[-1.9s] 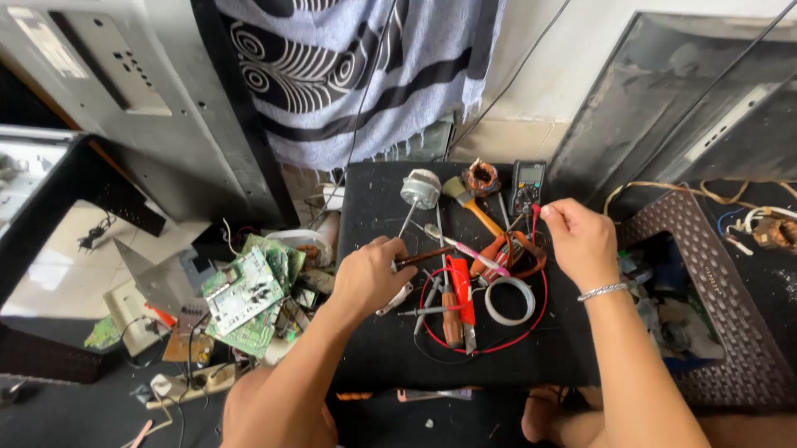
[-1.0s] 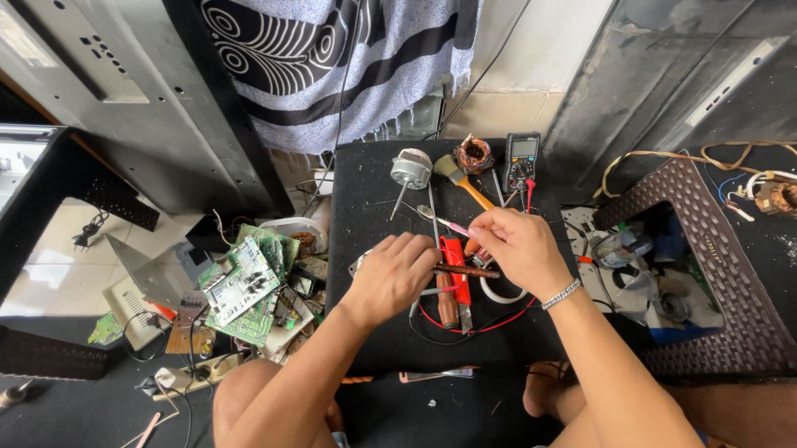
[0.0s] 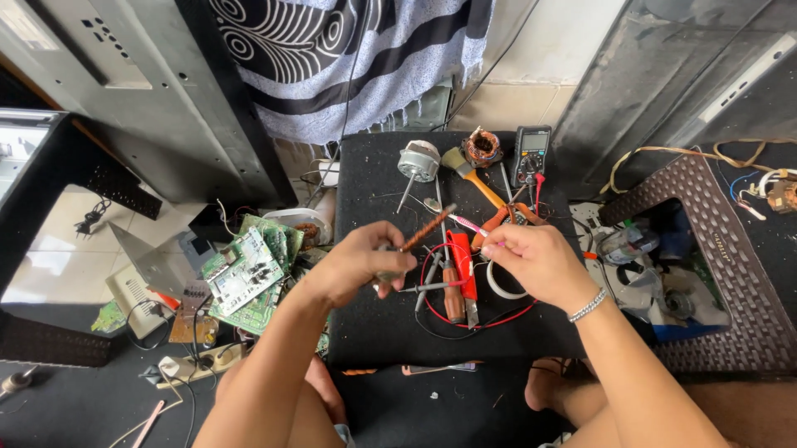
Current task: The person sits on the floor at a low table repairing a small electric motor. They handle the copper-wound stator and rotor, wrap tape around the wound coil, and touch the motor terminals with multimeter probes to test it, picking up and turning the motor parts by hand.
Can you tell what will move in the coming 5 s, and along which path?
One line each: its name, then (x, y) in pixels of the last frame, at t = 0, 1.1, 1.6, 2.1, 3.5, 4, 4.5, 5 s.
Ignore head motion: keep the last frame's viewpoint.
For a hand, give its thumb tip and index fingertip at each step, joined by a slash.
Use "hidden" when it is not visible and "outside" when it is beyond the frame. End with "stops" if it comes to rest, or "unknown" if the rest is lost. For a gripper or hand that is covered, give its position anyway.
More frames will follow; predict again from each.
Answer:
metal rotor with copper-wrapped shaft: (398, 253) (387, 260) (397, 292) (300, 206) (310, 243) (243, 239) (204, 168) (423, 246)
thin copper wire strand: (479, 249) hidden hidden hidden (641, 220) hidden hidden hidden
left hand: (417, 261)/(403, 251) (393, 247)/(398, 250) (407, 294)/(399, 301) (331, 214)/(307, 197) (303, 214)/(321, 224) (237, 201)/(237, 216) (185, 100)/(207, 121) (437, 211)/(435, 221)
right hand: (491, 252)/(487, 251) (507, 243)/(496, 245) (608, 200)/(610, 179) (796, 187)/outside outside unknown

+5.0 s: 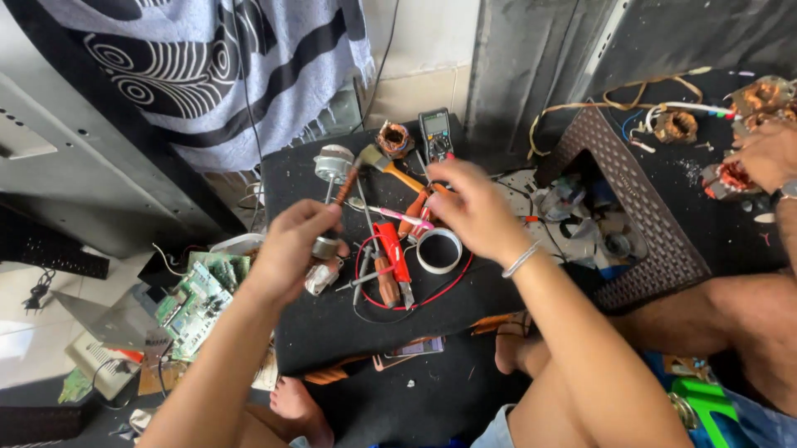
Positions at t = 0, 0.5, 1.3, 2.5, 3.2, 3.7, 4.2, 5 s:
metal rotor with copper-wrapped shaft: (329, 241) (352, 273) (313, 254) (306, 255) (335, 249) (334, 258) (321, 255) (347, 286)
thin copper wire strand: hidden hidden (406, 214) (431, 197) hidden hidden hidden hidden
left hand: (332, 206)/(337, 216) (365, 296)/(367, 270) (316, 238)/(321, 234) (301, 240)/(307, 243) (304, 210)/(340, 228) (319, 213)/(346, 234) (298, 219)/(323, 234) (341, 246)/(348, 264)
right hand: (434, 197)/(429, 174) (380, 222)/(380, 224) (414, 214)/(411, 216) (443, 198)/(438, 199) (366, 225)/(363, 234) (395, 239)/(405, 242) (419, 248)/(426, 252) (387, 227)/(390, 235)

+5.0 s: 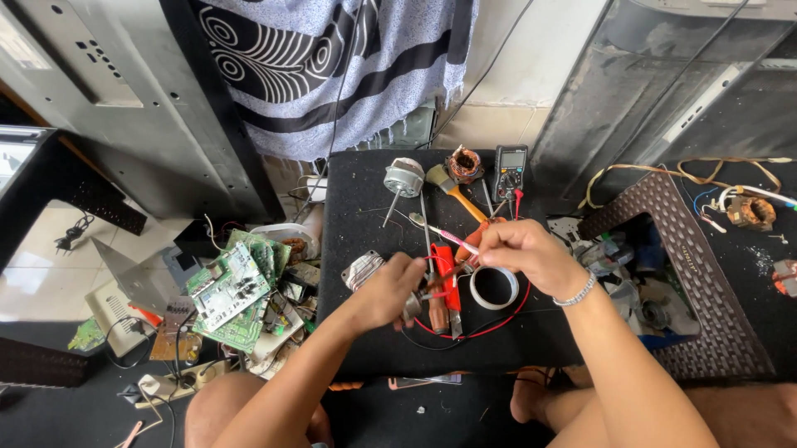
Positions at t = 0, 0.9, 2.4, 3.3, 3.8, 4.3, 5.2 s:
metal rotor with copper-wrapped shaft: (415, 301) (419, 295) (421, 236) (358, 202) (387, 222) (365, 234) (365, 234)
thin copper wire strand: hidden (525, 219) (437, 234) (510, 216) hidden hidden (418, 264)
left hand: (419, 260)/(417, 278) (435, 285)/(433, 287) (425, 240)/(417, 235) (353, 212)/(348, 212) (383, 219)/(372, 204) (399, 270)/(405, 253) (402, 265)/(406, 257)
right hand: (481, 254)/(481, 263) (536, 215)/(537, 221) (442, 234)/(439, 240) (526, 225)/(523, 219) (627, 331)/(622, 332) unknown

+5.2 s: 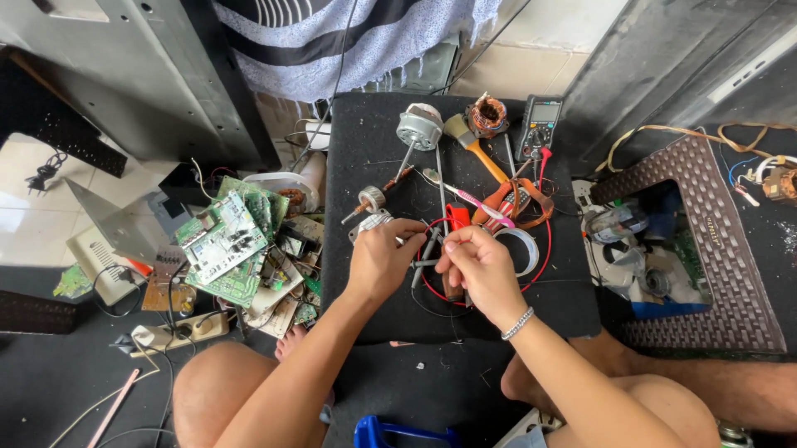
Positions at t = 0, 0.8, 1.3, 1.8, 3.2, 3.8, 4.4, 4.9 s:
right hand: (451, 244)/(445, 244) (431, 240)/(427, 241) (431, 244)/(427, 246) (430, 248)/(427, 250) (433, 236)/(428, 234) (430, 236)/(426, 231) (433, 239)/(428, 232) (430, 228)/(430, 240)

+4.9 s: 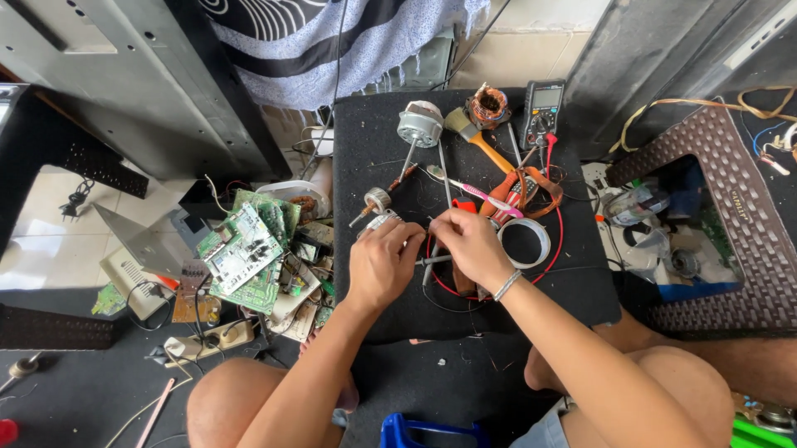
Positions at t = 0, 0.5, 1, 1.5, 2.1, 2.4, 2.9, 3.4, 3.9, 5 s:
square metal motor cover wrapped with copper wire: (380, 223) (380, 223) (380, 223) (380, 223) (380, 223) (380, 223) (390, 238) (387, 235) (398, 253) (418, 246)
thin copper wire strand: (428, 229) (424, 229) (424, 227) (423, 228) (422, 226) (424, 228) (417, 221) (402, 228) (422, 226) hidden
left hand: (422, 234)/(422, 233) (420, 233)/(419, 232) (420, 230)/(420, 230) (418, 231)/(419, 230) (416, 231)/(417, 229) (418, 233)/(419, 230) (381, 230)/(354, 221) (393, 239)/(353, 227) (403, 253)/(365, 238) (396, 206)/(410, 213)
right hand: (433, 224)/(434, 235) (428, 232)/(428, 234) (433, 227)/(428, 227) (426, 230)/(426, 232) (428, 229)/(425, 227) (426, 224)/(427, 228) (427, 212)/(426, 217) (408, 232)/(407, 238) (427, 221)/(431, 223) (436, 212)/(427, 214)

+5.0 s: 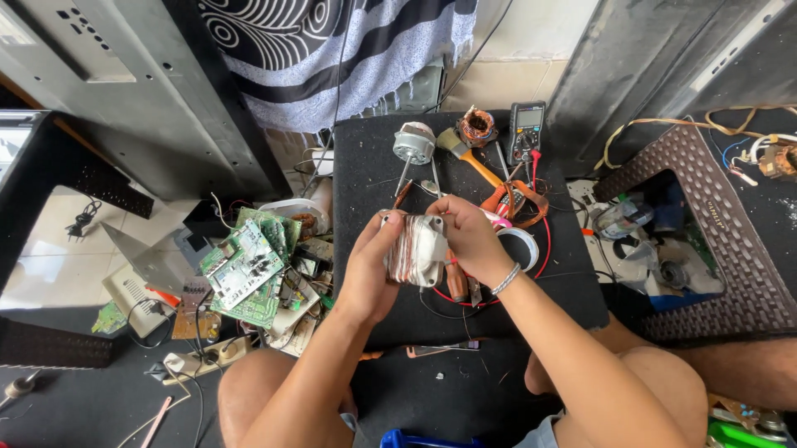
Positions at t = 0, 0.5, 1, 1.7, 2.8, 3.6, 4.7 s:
square metal motor cover wrapped with copper wire: (415, 249) (393, 218) (413, 231) (398, 230) (398, 228) (427, 253) (434, 266)
thin copper wire strand: hidden hidden (418, 263) (412, 304) (406, 265) (448, 221) (447, 220)
left hand: (394, 212)/(407, 219) (386, 193)/(365, 199) (392, 216)/(398, 199) (372, 213)/(381, 203) (362, 210)/(368, 208) (413, 220)/(418, 221) (426, 234)/(425, 228)
right hand: (431, 219)/(423, 221) (419, 267)/(409, 274) (428, 260)/(429, 273) (422, 304)/(448, 319) (410, 272)/(405, 279) (452, 226)/(444, 229) (450, 220)/(447, 220)

